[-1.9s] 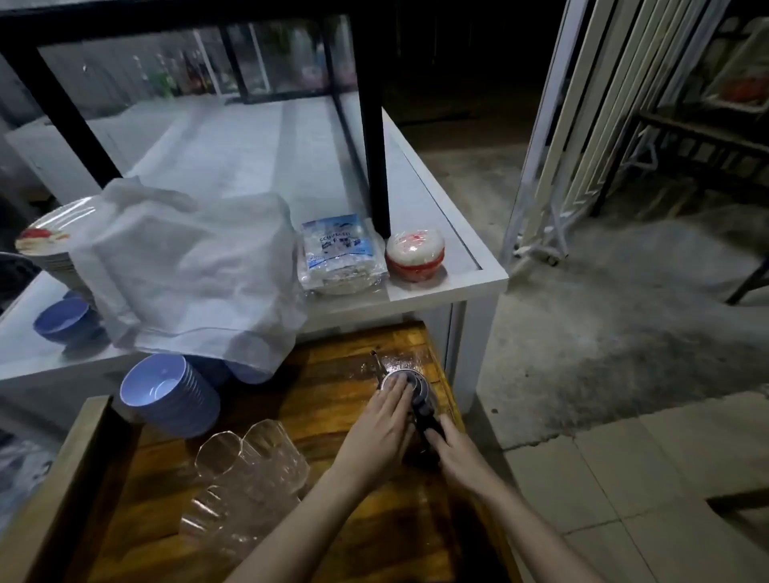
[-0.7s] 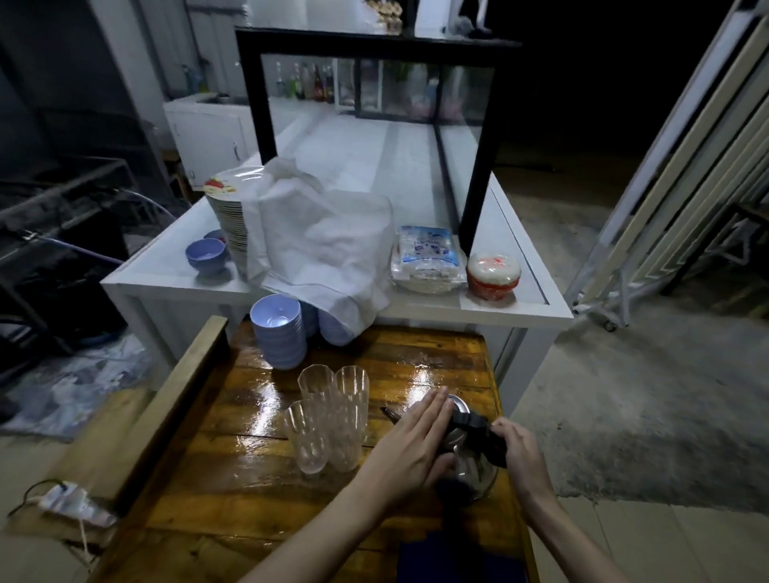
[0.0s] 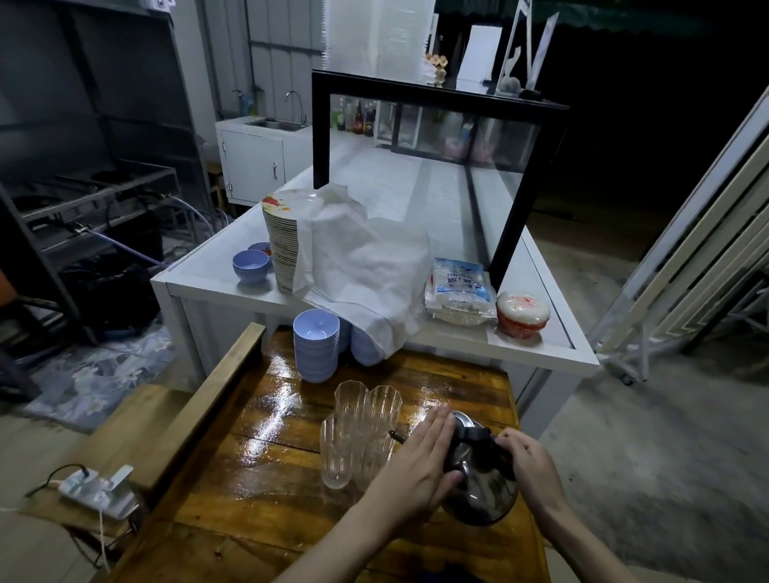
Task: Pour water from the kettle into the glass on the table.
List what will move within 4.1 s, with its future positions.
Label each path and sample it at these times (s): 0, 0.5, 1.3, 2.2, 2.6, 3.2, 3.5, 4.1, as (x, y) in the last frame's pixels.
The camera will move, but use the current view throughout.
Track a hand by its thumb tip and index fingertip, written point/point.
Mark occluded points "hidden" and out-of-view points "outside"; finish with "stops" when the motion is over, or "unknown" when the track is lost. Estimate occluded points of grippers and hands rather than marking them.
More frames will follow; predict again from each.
steel kettle with black handle: (477, 472) (480, 472) (481, 468) (483, 470) (485, 468) (486, 465) (486, 472) (464, 456)
left hand: (464, 470)/(451, 410) (461, 463)/(448, 410) (456, 459)/(448, 408) (457, 460)/(446, 410) (455, 459)/(441, 409) (457, 458)/(444, 406) (461, 459)/(449, 408) (446, 439)/(441, 392)
right hand: (498, 434)/(492, 460) (498, 432)/(492, 456) (498, 423)/(492, 449) (495, 421)/(494, 450) (493, 417)/(493, 446) (497, 415)/(495, 444) (504, 424)/(499, 451) (493, 416)/(480, 435)

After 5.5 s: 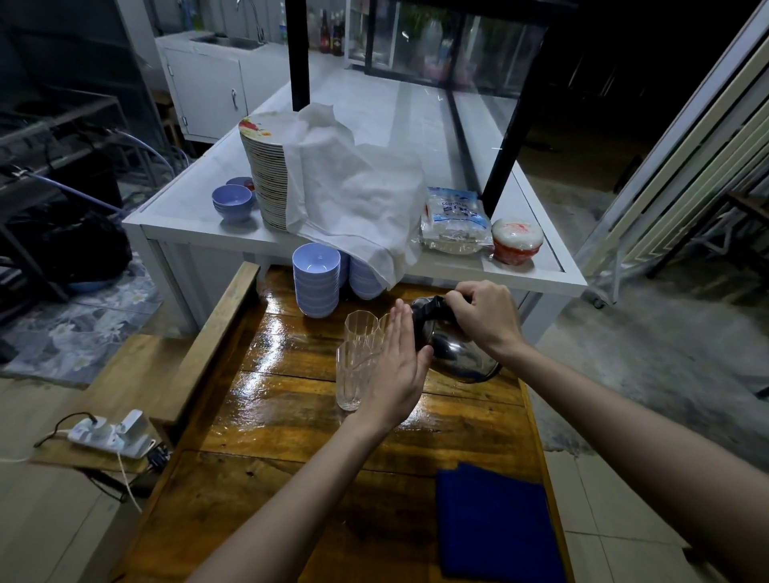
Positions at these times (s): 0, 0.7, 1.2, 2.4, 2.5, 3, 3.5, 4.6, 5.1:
steel kettle with black handle: (457, 343) (455, 341) (450, 340) (479, 353) (483, 350) (483, 320) (484, 309) (475, 298) (477, 293)
left hand: (429, 344)/(405, 303) (428, 342)/(403, 302) (426, 341)/(398, 302) (470, 328)/(456, 293) (472, 324)/(457, 290) (462, 313)/(439, 279) (462, 308)/(438, 277) (455, 300)/(424, 274) (457, 296)/(426, 269)
right hand: (449, 289)/(453, 314) (447, 287)/(452, 312) (443, 287)/(448, 311) (504, 310)/(498, 330) (507, 304)/(502, 325) (487, 271)/(484, 294) (479, 261)/(479, 283) (461, 248)/(466, 269) (462, 244)/(468, 263)

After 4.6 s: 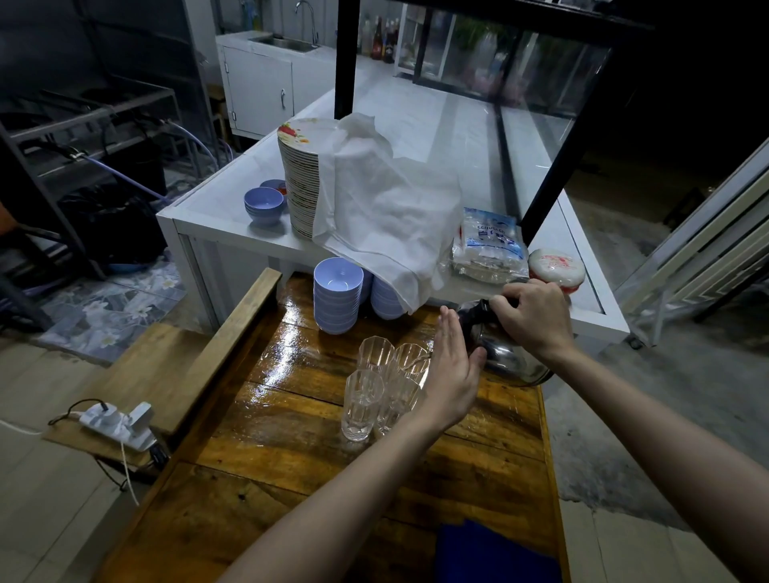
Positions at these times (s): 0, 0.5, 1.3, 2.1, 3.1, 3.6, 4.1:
steel kettle with black handle: (505, 347) (508, 342) (513, 339) (500, 355) (454, 307) (443, 306) (437, 304)
left hand: (481, 347)/(450, 311) (484, 343)/(452, 307) (488, 342)/(458, 305) (482, 327)/(467, 291) (432, 325)/(399, 290) (429, 328)/(388, 296) (423, 335)/(382, 302)
right hand: (495, 291)/(497, 313) (496, 287)/(500, 306) (503, 285)/(507, 303) (525, 304)/(517, 331) (435, 263)/(450, 282) (420, 268)/(435, 284) (412, 273)/(431, 287)

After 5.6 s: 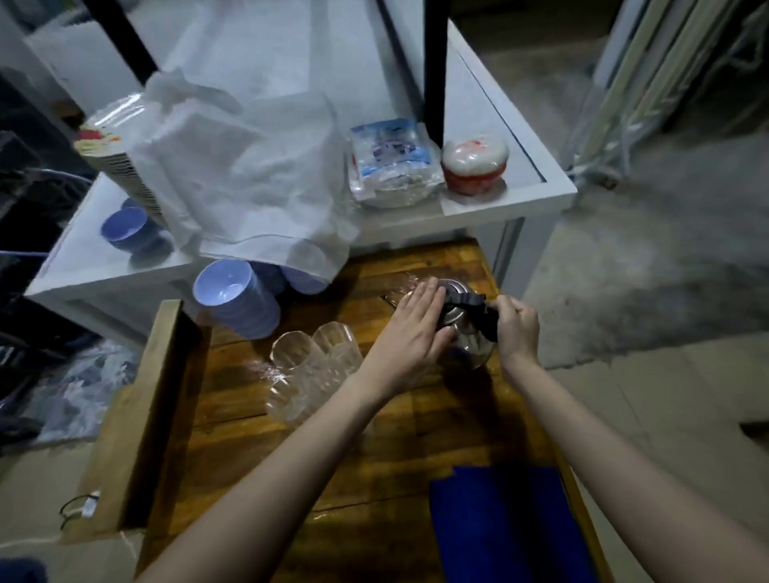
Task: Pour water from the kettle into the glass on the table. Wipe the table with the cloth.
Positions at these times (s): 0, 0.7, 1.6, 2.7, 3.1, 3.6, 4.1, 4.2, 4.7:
steel kettle with black handle: (463, 322) (487, 334) (474, 338) stops
blue cloth: hidden hidden (469, 581) outside outside (147, 576) (121, 578) (112, 579) (124, 543)
left hand: (450, 326)/(440, 285) (496, 336)/(486, 298) outside/(279, 556) (190, 568)/(172, 531) (190, 567)/(173, 530) (191, 566)/(173, 530) (192, 566)/(173, 530) (192, 566)/(173, 530) (188, 567)/(165, 531)
right hand: (494, 304)/(486, 319) (526, 328)/(518, 337) (469, 528)/(499, 478) (358, 562)/(387, 480) (312, 561)/(328, 475) (264, 547)/(285, 464) (237, 546)/(266, 465) (224, 553)/(251, 469) (175, 534)/(196, 457)

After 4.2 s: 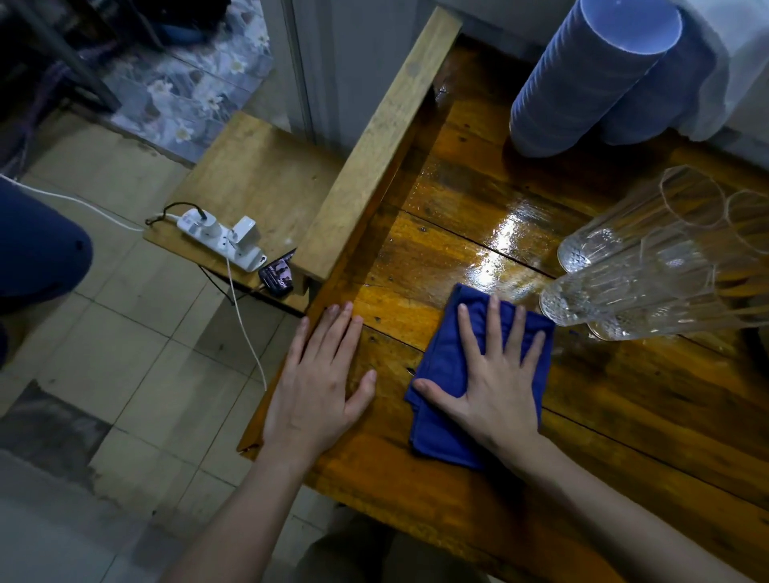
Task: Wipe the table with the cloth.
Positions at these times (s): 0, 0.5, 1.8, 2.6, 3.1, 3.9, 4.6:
blue cloth: (481, 376) (426, 319) (415, 263) (463, 397) (473, 301) (479, 218) (464, 279)
right hand: (417, 379)/(466, 307) (362, 322)/(406, 250) (360, 267)/(395, 206) (408, 391)/(453, 319) (426, 286)/(469, 236) (426, 208)/(468, 165) (407, 299)/(449, 239)

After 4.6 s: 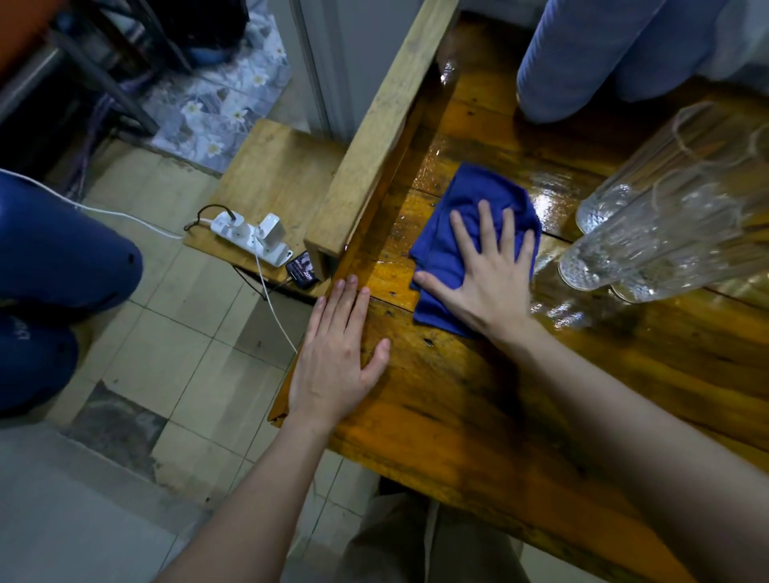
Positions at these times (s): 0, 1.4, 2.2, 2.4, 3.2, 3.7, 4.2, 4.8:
blue cloth: (476, 249) (474, 296) (450, 176) (453, 175) (505, 407) (622, 448) (616, 402) (425, 256)
right hand: (419, 273)/(458, 212) (416, 309)/(457, 239) (405, 173)/(431, 139) (418, 172)/(429, 141) (464, 419)/(464, 365) (580, 439)/(588, 385) (572, 390)/(580, 341) (389, 255)/(398, 215)

